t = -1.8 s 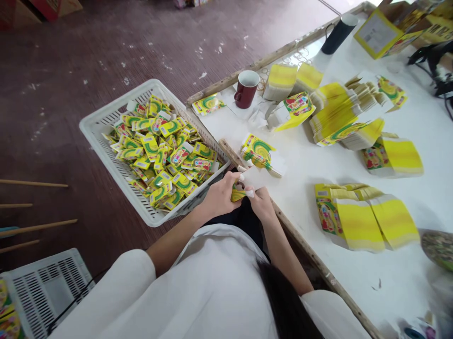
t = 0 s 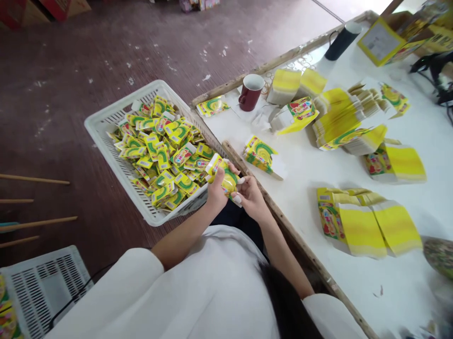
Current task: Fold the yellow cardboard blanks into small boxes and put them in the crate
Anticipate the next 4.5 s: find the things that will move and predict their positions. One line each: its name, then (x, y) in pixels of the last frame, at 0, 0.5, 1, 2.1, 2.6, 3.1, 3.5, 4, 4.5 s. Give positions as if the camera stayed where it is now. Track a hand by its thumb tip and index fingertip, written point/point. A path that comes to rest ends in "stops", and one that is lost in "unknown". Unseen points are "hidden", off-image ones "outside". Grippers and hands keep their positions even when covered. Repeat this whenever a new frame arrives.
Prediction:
yellow cardboard box: (224, 176) (239, 174) (247, 178) (239, 184) (187, 156) (183, 134) stops
yellow cardboard box: (263, 154) (263, 154) (263, 154) (263, 154) (263, 152) (265, 151) (226, 183) (237, 177) (242, 180)
left hand: (221, 163)/(232, 168) (231, 172)/(226, 162) (247, 196)/(243, 168) (239, 196)/(239, 177) (201, 158)/(199, 159) (236, 177)/(229, 169) (232, 168)/(224, 170) (235, 178)/(232, 170) (230, 186)/(227, 156)
right hand: (231, 191)/(240, 183) (253, 181)/(251, 180) unknown

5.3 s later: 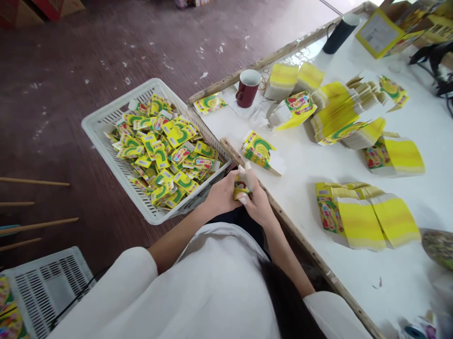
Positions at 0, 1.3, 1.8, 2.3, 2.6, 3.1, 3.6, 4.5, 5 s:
yellow cardboard box: (260, 150) (259, 149) (251, 152) (228, 173) (244, 169) (247, 187) (237, 183) (155, 148) (155, 150)
left hand: (241, 196)/(244, 175) (200, 157)/(200, 161) (227, 175)/(224, 166) (225, 168)/(225, 170) (211, 163)/(213, 152) (246, 202)/(246, 178) (240, 194)/(239, 171) (181, 152)/(176, 150) (215, 164)/(205, 159)
right hand: (236, 188)/(234, 171) (265, 159)/(270, 156) (250, 171)/(260, 166) (231, 186)/(238, 181) (258, 176)/(255, 176) (247, 178)/(259, 161) (238, 191)/(231, 176) (264, 159)/(268, 156) (262, 161)/(269, 154)

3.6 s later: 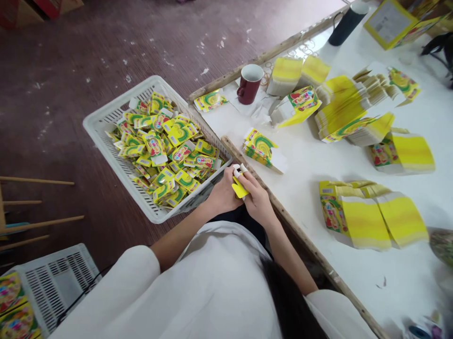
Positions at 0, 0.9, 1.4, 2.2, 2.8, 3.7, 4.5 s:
yellow cardboard box: (239, 183) (156, 147) stops
yellow cardboard box: (261, 148) (261, 148) (261, 145) (225, 171) (241, 180) (239, 178) (177, 144)
left hand: (242, 194)/(241, 170) (182, 151)/(178, 148) (217, 163)/(207, 158) (224, 161)/(225, 164) (244, 201)/(240, 173) (237, 191)/(237, 170) (179, 151)/(185, 155)
right hand: (240, 190)/(232, 176) (266, 158)/(271, 155) (265, 160)/(272, 153) (226, 189)/(238, 178) (247, 184)/(242, 182) (245, 182)/(237, 168) (267, 157)/(274, 155)

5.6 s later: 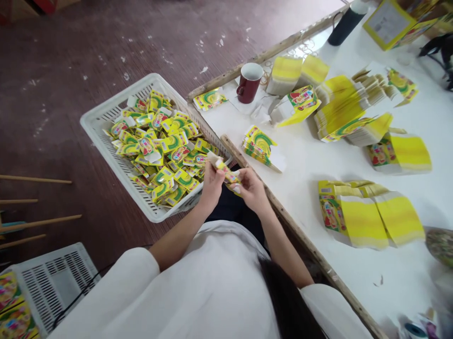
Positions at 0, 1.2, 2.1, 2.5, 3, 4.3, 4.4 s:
yellow cardboard box: (225, 173) (237, 181) (195, 156) (175, 145) stops
yellow cardboard box: (262, 146) (262, 146) (261, 143) (262, 143) (214, 164) (243, 181) (241, 181)
left hand: (223, 165)/(223, 167) (241, 190)/(238, 169) (196, 152)/(190, 147) (199, 158)/(201, 163) (207, 154)/(218, 162) (243, 194)/(243, 175) (240, 193)/(241, 168)
right hand: (228, 185)/(235, 178) (237, 186)/(231, 171) (256, 161)/(263, 156) (263, 155)/(274, 152) (218, 191)/(229, 175) (240, 185)/(234, 167) (238, 187)/(234, 168)

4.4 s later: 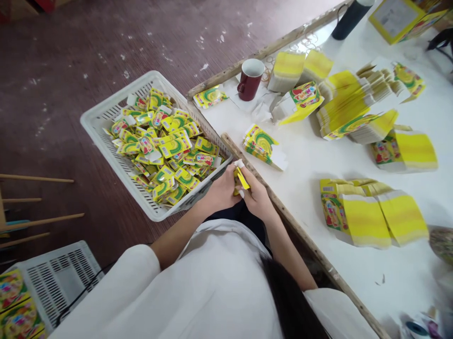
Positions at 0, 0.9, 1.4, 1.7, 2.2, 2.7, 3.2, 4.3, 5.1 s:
yellow cardboard box: (241, 180) (185, 154) (189, 166) (189, 166) (189, 166) (189, 166) (189, 166) (189, 166) hidden
yellow cardboard box: (263, 145) (263, 145) (261, 142) (214, 168) (221, 180) (240, 166) (243, 183) (236, 177) hidden
left hand: (240, 192)/(240, 167) (191, 158)/(185, 154) (229, 174)/(224, 161) (204, 158)/(226, 162) (226, 166)/(216, 166) (215, 164)/(204, 148) (242, 195)/(242, 167) (234, 189)/(231, 169) (230, 171)/(224, 167)
right hand: (237, 186)/(233, 167) (263, 155)/(271, 151) (264, 157)/(274, 154) (222, 191)/(234, 176) (227, 189)/(225, 184) (262, 172)/(254, 170) (248, 176)/(247, 160) (234, 185)/(240, 169) (266, 157)/(274, 153)

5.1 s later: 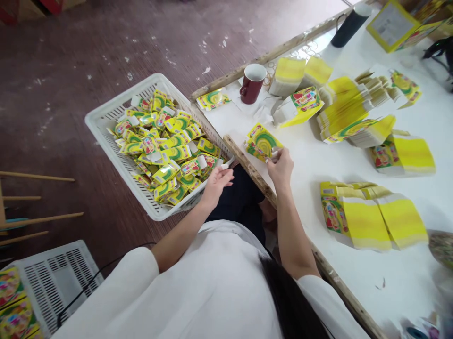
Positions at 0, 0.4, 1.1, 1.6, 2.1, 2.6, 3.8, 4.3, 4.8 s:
yellow cardboard box: (265, 143) (219, 167) (238, 175) (247, 178) (238, 176) (237, 179) hidden hidden hidden
yellow cardboard box: hidden (264, 147) (264, 147) (264, 147) (264, 147) (264, 147) (259, 142) (225, 170) (239, 174)
left hand: (233, 171)/(227, 168) (207, 153)/(228, 161) (240, 190)/(223, 149) (242, 190)/(239, 168) (233, 186)/(232, 168) (234, 189)/(232, 169) (221, 169)/(226, 160) (223, 162)/(227, 166) (242, 195)/(236, 161)
right hand: (268, 159)/(276, 155) (227, 189)/(235, 181) (253, 180)/(245, 182) (247, 171)/(241, 160) (245, 180)/(238, 167) (235, 190)/(242, 162) (257, 161)/(269, 159) (229, 181)/(236, 176) (244, 183)/(237, 186)

